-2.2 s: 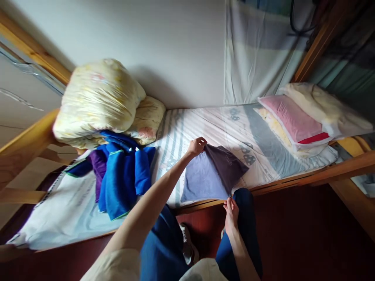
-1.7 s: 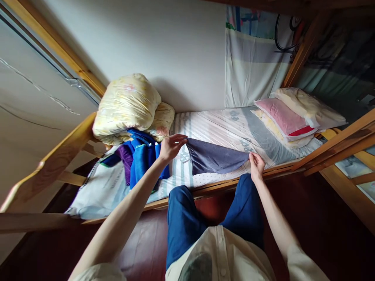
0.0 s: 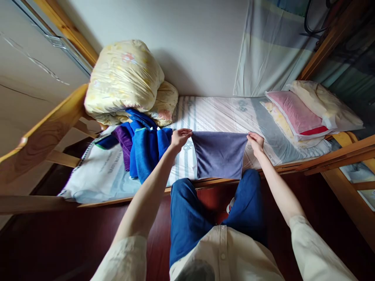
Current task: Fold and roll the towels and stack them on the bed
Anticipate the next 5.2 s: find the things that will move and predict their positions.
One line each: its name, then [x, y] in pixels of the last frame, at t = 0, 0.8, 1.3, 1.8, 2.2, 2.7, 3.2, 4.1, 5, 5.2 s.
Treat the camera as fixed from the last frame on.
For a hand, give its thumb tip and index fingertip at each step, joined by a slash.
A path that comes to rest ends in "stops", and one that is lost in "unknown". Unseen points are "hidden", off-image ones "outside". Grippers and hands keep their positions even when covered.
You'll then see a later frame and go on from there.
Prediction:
left hand: [195, 131]/[191, 131] [197, 170]/[195, 167] [193, 173]/[193, 173] [194, 171]/[193, 172] [199, 153]/[196, 158] [199, 138]/[196, 141] [197, 136]/[195, 137] [207, 145]/[203, 139] [195, 163]/[191, 157] [192, 173]/[190, 167]
right hand: [245, 133]/[247, 133] [234, 170]/[234, 168] [238, 173]/[237, 171] [233, 170]/[235, 168] [231, 159]/[234, 159] [228, 141]/[230, 141] [230, 139]/[230, 139] [218, 145]/[220, 139] [238, 158]/[239, 152] [241, 166]/[240, 164]

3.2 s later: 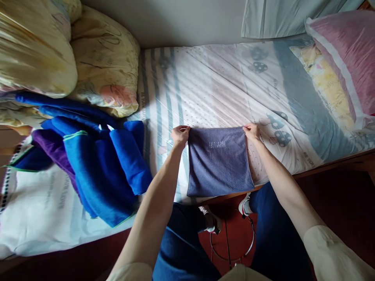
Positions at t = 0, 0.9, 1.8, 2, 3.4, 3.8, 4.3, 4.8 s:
grey-purple towel: [219, 161] [220, 162] [220, 162] [220, 162] [220, 163] [222, 168] [222, 170] [220, 163]
left hand: [188, 127]/[187, 127] [207, 143]/[199, 131] [192, 174]/[186, 163] [190, 188]/[186, 177] [192, 192]/[193, 188] [194, 199]/[196, 193] [193, 196]/[195, 192] [188, 183]/[190, 182]
right hand: [243, 127]/[242, 127] [225, 141]/[226, 129] [257, 161]/[257, 150] [263, 177]/[259, 171] [248, 181]/[241, 177] [251, 183]/[243, 178] [251, 182]/[244, 176] [248, 172]/[248, 173]

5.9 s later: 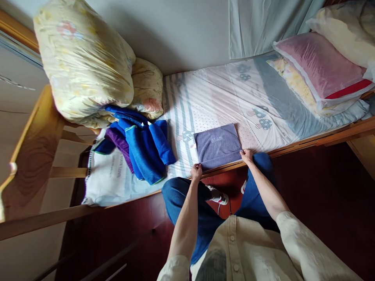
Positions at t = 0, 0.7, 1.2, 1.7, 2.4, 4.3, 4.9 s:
left hand: [200, 164]/[200, 165] [198, 165]/[198, 165] [209, 168]/[208, 160] [203, 168]/[206, 160] [198, 168]/[201, 162] unknown
right hand: [240, 151]/[240, 154] [242, 152]/[241, 154] [238, 161]/[233, 154] [239, 156]/[236, 151] [240, 154]/[238, 151] [239, 151]/[240, 151] [235, 160]/[231, 153]

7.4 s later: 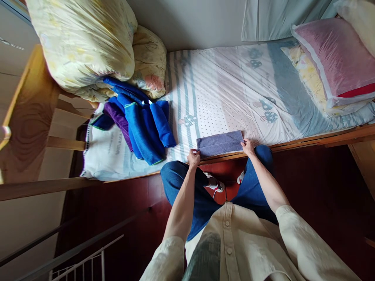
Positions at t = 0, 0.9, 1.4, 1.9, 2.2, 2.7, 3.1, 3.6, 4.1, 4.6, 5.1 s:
grey-purple towel: [220, 143] [220, 143] [221, 143] [220, 142] [220, 143] [220, 146] [220, 146] [219, 145] [217, 143] [210, 138] [170, 124]
left hand: [197, 151]/[197, 150] [203, 159]/[203, 145] [204, 156]/[204, 146] [201, 148]/[200, 144] [199, 144]/[198, 144] [198, 145]/[198, 145] [198, 146]/[198, 145] [202, 150]/[199, 150] [202, 146]/[202, 149] [200, 140]/[198, 139] [187, 142]/[180, 136]
right hand: [241, 142]/[241, 140] [240, 149]/[236, 140] [241, 147]/[237, 140] [239, 141]/[239, 138] [239, 138]/[241, 137] [239, 140]/[241, 143] [240, 140]/[241, 142] [242, 141]/[238, 138] [223, 142]/[218, 130] [205, 144]/[205, 137] [150, 129]/[161, 124]

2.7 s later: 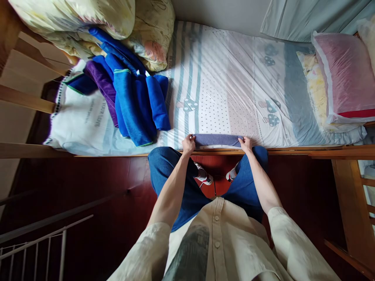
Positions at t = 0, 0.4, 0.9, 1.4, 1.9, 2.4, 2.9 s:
grey-purple towel: [217, 140] [217, 140] [217, 138] [215, 137] [210, 130] [170, 106] [139, 108]
left hand: [194, 135]/[194, 135] [194, 135]/[194, 135] [198, 141]/[195, 140] [199, 136]/[199, 139] [198, 130]/[197, 129] [185, 129]/[178, 121] [164, 129]/[159, 125]
right hand: [238, 138]/[239, 141] [239, 138]/[239, 140] [241, 140]/[237, 135] [222, 136]/[219, 123] [203, 135]/[204, 128] [146, 107]/[160, 103] [115, 113]/[127, 105]

